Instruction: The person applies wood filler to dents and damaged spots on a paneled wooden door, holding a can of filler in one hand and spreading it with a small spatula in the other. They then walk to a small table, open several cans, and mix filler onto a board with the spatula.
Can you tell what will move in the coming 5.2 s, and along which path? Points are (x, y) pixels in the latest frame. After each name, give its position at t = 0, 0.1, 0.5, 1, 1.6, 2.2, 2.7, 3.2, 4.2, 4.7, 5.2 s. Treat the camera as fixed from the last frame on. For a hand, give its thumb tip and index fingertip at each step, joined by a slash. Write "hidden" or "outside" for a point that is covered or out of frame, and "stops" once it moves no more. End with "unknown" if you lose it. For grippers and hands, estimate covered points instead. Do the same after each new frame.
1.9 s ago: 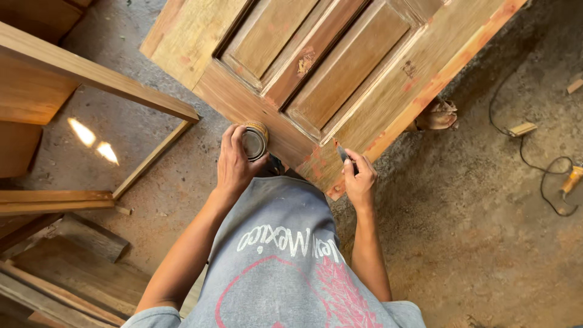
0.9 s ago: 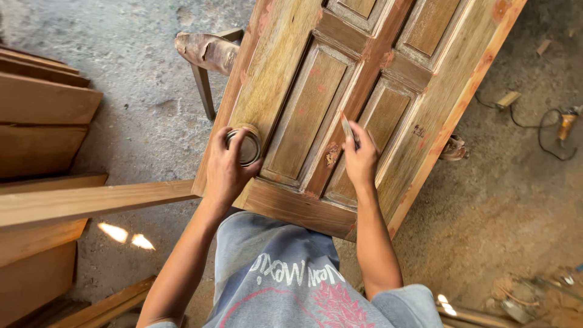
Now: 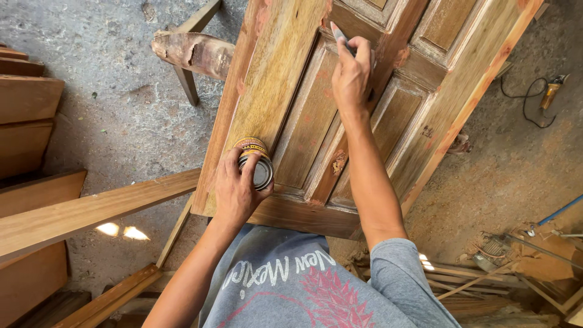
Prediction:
yellow-labeled can of wood filler: (254, 165) (254, 165) (253, 167) (251, 166) (250, 162) (250, 165) (250, 165) (251, 163) (256, 156) (259, 152) (250, 146)
small metal spatula with dark handle: (342, 38) (337, 38) (333, 39) (315, 93) (349, 119) (347, 56) (352, 62) (342, 133) (318, 122) (311, 148) (335, 177)
left hand: (269, 182)/(257, 152) (268, 182)/(257, 152) (268, 184)/(256, 153) (267, 182)/(255, 152) (265, 177)/(252, 148) (264, 181)/(252, 151) (265, 179)/(253, 151) (266, 178)/(252, 149) (270, 171)/(258, 141) (272, 165)/(259, 136) (263, 157)/(242, 127)
right hand: (338, 50)/(334, 32) (337, 47)/(333, 27) (336, 46)/(331, 26) (320, 101)/(316, 89) (345, 119)/(343, 108) (351, 64)/(344, 50) (359, 77)/(355, 64) (342, 140)/(342, 128) (320, 128)/(322, 113) (315, 159)/(315, 146) (335, 189)/(337, 177)

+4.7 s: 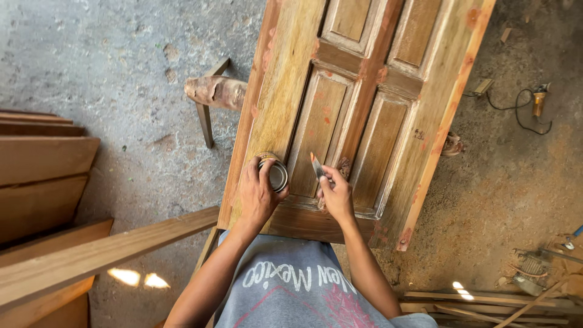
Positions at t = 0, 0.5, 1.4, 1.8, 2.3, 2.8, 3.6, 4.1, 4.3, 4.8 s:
yellow-labeled can of wood filler: (272, 173) (264, 168) (305, 219) (326, 240) (325, 244) (313, 240) (224, 187) (244, 189) stops
small metal spatula with dark handle: (318, 169) (344, 193) (394, 248) (389, 246) (377, 241) (377, 237) (276, 216) stops
left hand: (285, 185)/(271, 158) (276, 178)/(256, 151) (311, 232)/(297, 206) (331, 254)/(331, 227) (329, 258)/(329, 231) (320, 253)/(312, 225) (240, 198)/(216, 174) (257, 200)/(235, 173) stops
right hand: (323, 178)/(322, 167) (345, 203)/(346, 193) (395, 253)/(397, 243) (389, 252)/(391, 240) (376, 252)/(380, 239) (376, 245)/(378, 232) (278, 219)/(273, 212) (288, 225)/(280, 216) stops

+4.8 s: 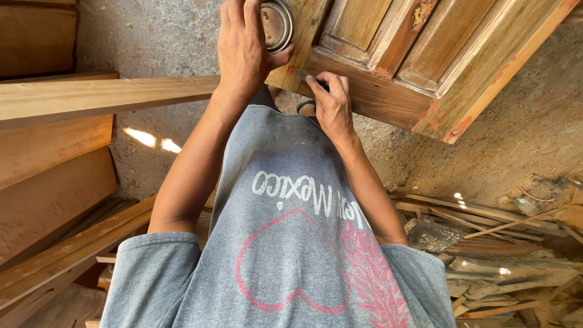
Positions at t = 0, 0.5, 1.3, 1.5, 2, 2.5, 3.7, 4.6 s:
yellow-labeled can of wood filler: (272, 26) (271, 23) (252, 18) (241, 13) (273, 23) (378, 101) (437, 76) (420, 57)
small metal spatula with dark handle: (308, 77) (307, 75) (338, 124) (361, 154) (354, 174) (372, 178) (432, 173) (501, 138)
left hand: (285, 50)/outside (285, 47)/outside (264, 45)/outside (249, 39)/outside (281, 48)/outside (372, 121)/(390, 76) (433, 93)/(453, 54) (425, 66)/(422, 28)
right hand: (319, 93)/(307, 78) (317, 90)/(305, 75) (339, 123)/(338, 116) (356, 148)/(357, 147) (354, 168)/(350, 167) (373, 170)/(368, 169) (421, 162)/(421, 164) (488, 131)/(487, 129)

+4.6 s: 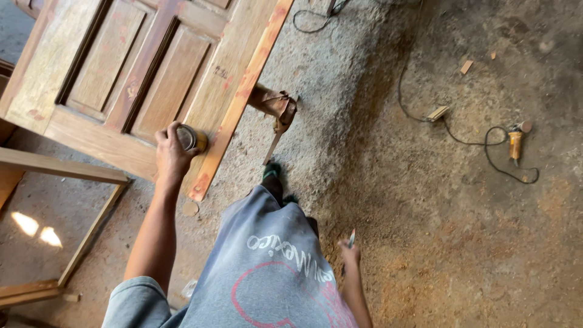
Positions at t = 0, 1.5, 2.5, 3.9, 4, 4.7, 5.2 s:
yellow-labeled can of wood filler: (190, 139) (254, 45) (252, 49) outside outside outside outside
small metal spatula with dark handle: (351, 241) hidden (407, 72) outside outside outside outside
left hand: (204, 149)/(179, 117) (262, 78)/(230, 59) (251, 72)/(211, 70) outside (257, 6)/outside (177, 27)/(161, 46) (193, 38)/(168, 46)
right hand: (334, 232)/(337, 232) (385, 142)/(383, 147) (393, 72)/(392, 75) outside outside outside outside

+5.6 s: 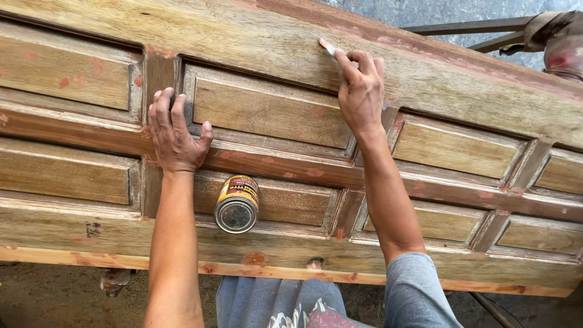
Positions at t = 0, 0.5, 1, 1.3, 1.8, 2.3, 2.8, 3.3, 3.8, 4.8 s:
small metal spatula with dark handle: (333, 52) (321, 61) (327, 48) (319, 49) (289, 80) (403, 72) (392, 71) (382, 68) (380, 63) (358, 66)
left hand: (206, 121)/(182, 96) (206, 123)/(183, 99) (206, 123)/(183, 99) (206, 123)/(182, 98) (200, 124)/(177, 100) (192, 123)/(170, 104) (191, 125)/(169, 103) (190, 125)/(170, 102) (193, 124)/(172, 103) (201, 121)/(180, 97)
right hand: (346, 70)/(337, 54) (338, 72)/(329, 60) (337, 67)/(327, 55) (328, 70)/(318, 57) (310, 88)/(300, 75) (402, 93)/(403, 76) (397, 92)/(397, 73) (398, 89)/(395, 70) (380, 85)/(378, 69) (370, 82)/(365, 67)

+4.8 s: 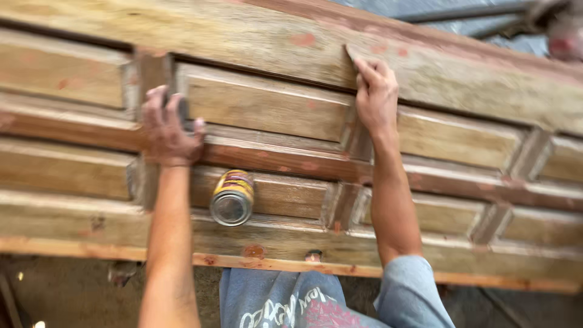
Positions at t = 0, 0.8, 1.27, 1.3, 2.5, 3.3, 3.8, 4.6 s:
small metal spatula with dark handle: (353, 58) (233, 3) (233, 13) (231, 11) outside (248, 32) outside (343, 199)
left hand: (199, 118)/(178, 95) (223, 117)/(198, 91) (226, 114)/(203, 89) (226, 114)/(203, 89) (228, 109)/(203, 85) (231, 108)/(207, 83) (230, 109)/(205, 83) (202, 93)/(184, 72)
right hand: (366, 75)/(361, 59) (247, 24)/(241, 12) (255, 22)/(240, 10) (256, 21)/(240, 8) (270, 19)/(256, 10) (270, 37)/(256, 30) (226, 1)/outside (344, 205)/(347, 196)

